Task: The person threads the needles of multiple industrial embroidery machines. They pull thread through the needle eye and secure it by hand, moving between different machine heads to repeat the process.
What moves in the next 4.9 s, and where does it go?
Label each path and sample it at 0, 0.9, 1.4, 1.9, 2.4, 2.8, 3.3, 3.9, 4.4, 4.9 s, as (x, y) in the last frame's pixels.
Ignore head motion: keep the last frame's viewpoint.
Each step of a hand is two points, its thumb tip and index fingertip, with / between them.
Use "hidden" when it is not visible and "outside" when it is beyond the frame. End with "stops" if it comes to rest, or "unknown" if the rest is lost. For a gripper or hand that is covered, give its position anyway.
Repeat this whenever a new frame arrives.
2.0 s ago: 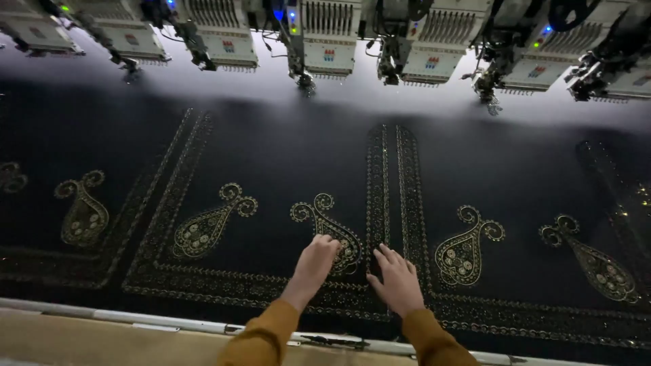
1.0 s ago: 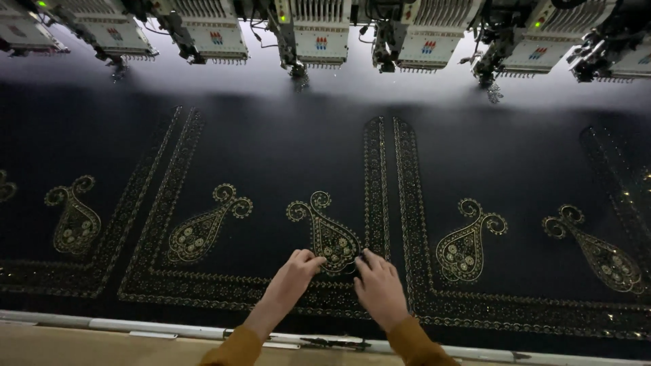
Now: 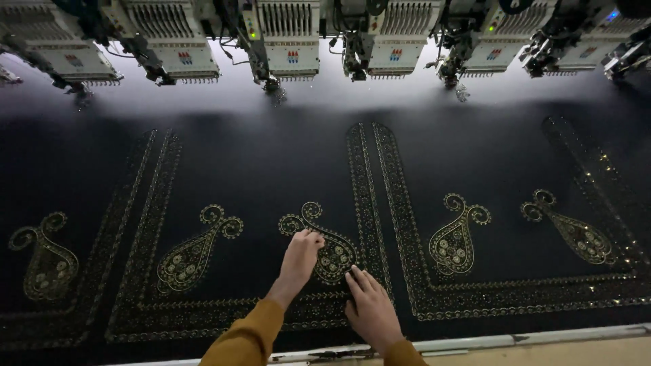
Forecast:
loose gold thread scrap: hidden hidden hidden hidden (314, 243) (294, 251) (293, 268) (295, 250) (291, 244) (288, 254)
left hand: (314, 242)/(318, 248) (351, 270)/(329, 239) (321, 262)/(298, 231) (321, 317)/(312, 271) (313, 250)/(313, 233) (284, 256)/(285, 260) (288, 271)/(285, 251) (287, 244)/(293, 247) (287, 246)/(290, 249) (282, 276)/(288, 275)
right hand: (345, 302)/(345, 274) (353, 308)/(348, 275) (348, 313)/(346, 281) (344, 314)/(342, 284) (344, 311)/(343, 282) (340, 306)/(342, 282) (330, 291)/(330, 292) (330, 284)/(327, 284) (332, 297)/(329, 302) (346, 288)/(347, 274)

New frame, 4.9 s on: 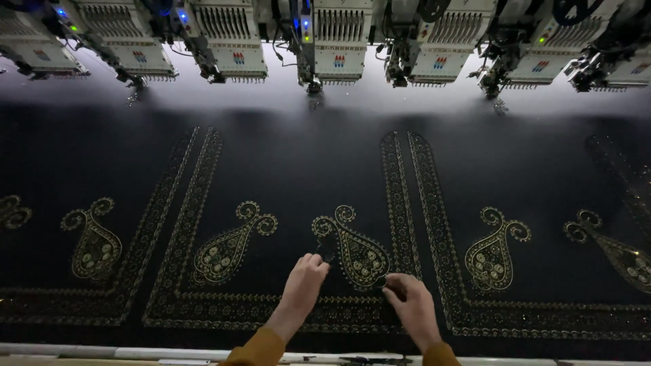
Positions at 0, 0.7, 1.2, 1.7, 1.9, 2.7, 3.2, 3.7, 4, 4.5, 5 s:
loose gold thread scrap: (323, 253) (324, 270) (334, 256) (329, 260) (329, 261) (326, 248) stops
left hand: (318, 274)/(325, 274) (317, 274)/(319, 278) (327, 255)/(326, 263) (322, 259)/(323, 264) (323, 259)/(325, 263) (349, 261)/(358, 263) (362, 262)/(371, 256) (362, 261)/(352, 261) (352, 260)/(358, 257) (357, 261)/(360, 265) (364, 268)/(368, 253)
right hand: (385, 291)/(386, 278) (371, 293)/(356, 287) (386, 280)/(383, 276) (361, 257)/(365, 265) (358, 254)/(362, 256) (378, 264)/(383, 241) (388, 263)/(380, 241) (381, 268)/(381, 243) stops

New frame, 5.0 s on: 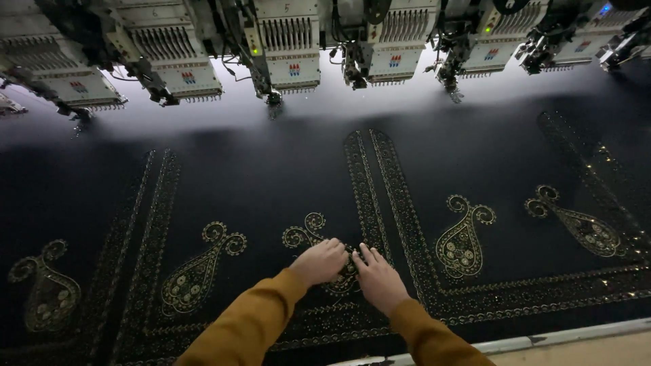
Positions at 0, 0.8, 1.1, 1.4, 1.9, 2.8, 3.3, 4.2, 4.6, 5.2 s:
left hand: (339, 275)/(341, 259) (323, 263)/(316, 268) (328, 267)/(325, 272) (321, 256)/(325, 258) (311, 274)/(315, 282) (309, 289)/(276, 259) (349, 332)/(347, 299) (336, 300)/(334, 296) (343, 306)/(335, 301) (372, 286)/(373, 286)
right hand: (358, 275)/(353, 252) (363, 278)/(354, 254) (361, 277)/(353, 256) (355, 281)/(353, 254) (341, 280)/(352, 248) (346, 283)/(351, 254) (350, 283)/(351, 254) (372, 298)/(367, 284) (379, 294)/(373, 281) (399, 297)/(388, 278)

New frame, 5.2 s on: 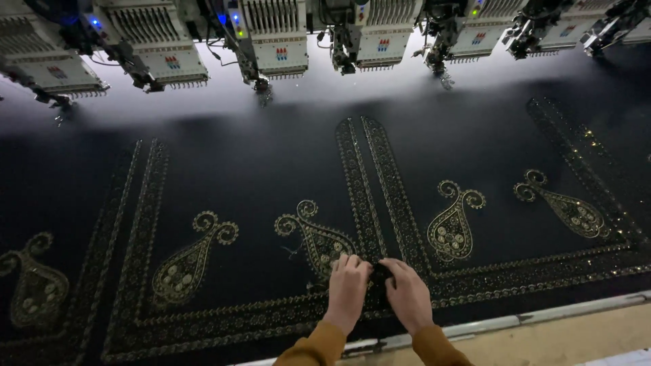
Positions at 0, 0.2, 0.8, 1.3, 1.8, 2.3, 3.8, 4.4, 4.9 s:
loose gold thread scrap: (290, 251) (290, 251) (290, 251) (280, 255) (271, 259) (261, 262) hidden hidden hidden
left hand: (365, 269)/(366, 269) (355, 274)/(354, 274) (355, 312)/(333, 280) (342, 258)/(309, 228) (296, 316)/(301, 293) (282, 275)/(288, 271) outside unknown
right hand: (391, 279)/(381, 261) (393, 278)/(382, 259) (375, 279)/(378, 262) (376, 283)/(378, 263) stops

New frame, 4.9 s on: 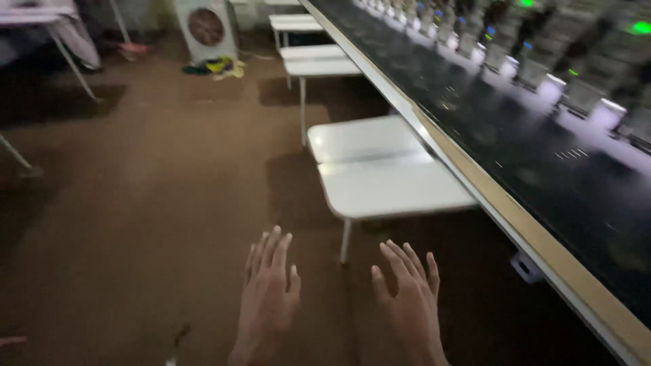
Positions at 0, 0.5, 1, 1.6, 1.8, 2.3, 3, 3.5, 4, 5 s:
left hand: (293, 268)/(288, 236) outside unknown
right hand: (375, 271)/(381, 246) outside unknown

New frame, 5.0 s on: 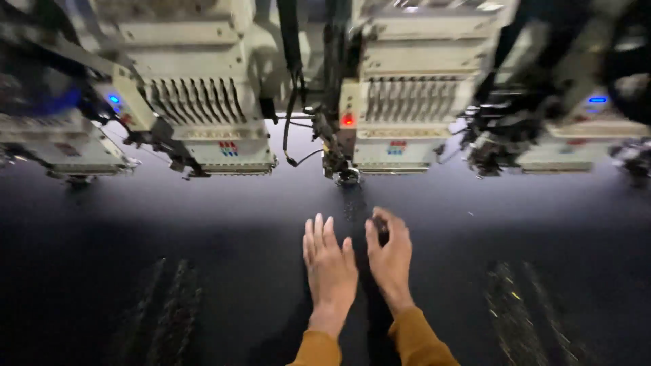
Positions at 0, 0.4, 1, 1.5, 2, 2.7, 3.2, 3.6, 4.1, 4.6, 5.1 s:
left hand: (346, 241)/(329, 219) (342, 190)/(336, 186) (351, 184)/(350, 183) (340, 183)/(344, 180) (341, 182)/(342, 181) (356, 175)/(355, 174) (360, 180)/(358, 176) (354, 186)/(352, 187) (357, 181)/(360, 180) (305, 197)/(313, 193) (332, 209)/(341, 213)
right hand: (370, 225)/(375, 212) (358, 171)/(363, 174) (351, 196)/(357, 191) (353, 174)/(357, 180) (352, 176)/(357, 181) (349, 185)/(355, 190) (346, 193)/(355, 194) (356, 175)/(358, 180) (354, 223)/(351, 224) (360, 189)/(361, 193) (360, 182)/(352, 199)

